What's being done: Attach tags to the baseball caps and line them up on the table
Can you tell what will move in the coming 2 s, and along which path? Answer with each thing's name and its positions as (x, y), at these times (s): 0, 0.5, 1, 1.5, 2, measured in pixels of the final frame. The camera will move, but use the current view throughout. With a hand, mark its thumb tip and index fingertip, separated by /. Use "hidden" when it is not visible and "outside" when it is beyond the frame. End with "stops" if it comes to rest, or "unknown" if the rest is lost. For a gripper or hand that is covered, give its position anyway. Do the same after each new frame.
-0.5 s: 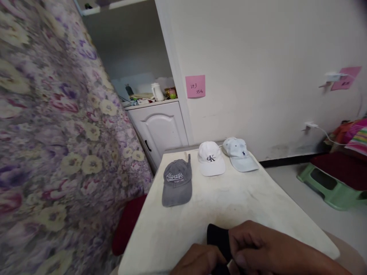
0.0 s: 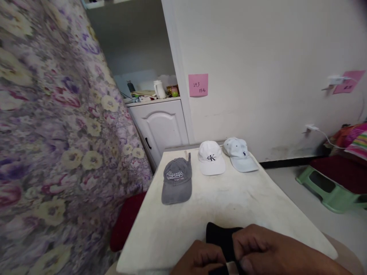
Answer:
right hand: outside/(246, 274) (245, 274)/(243, 274) outside outside (239, 267)/outside

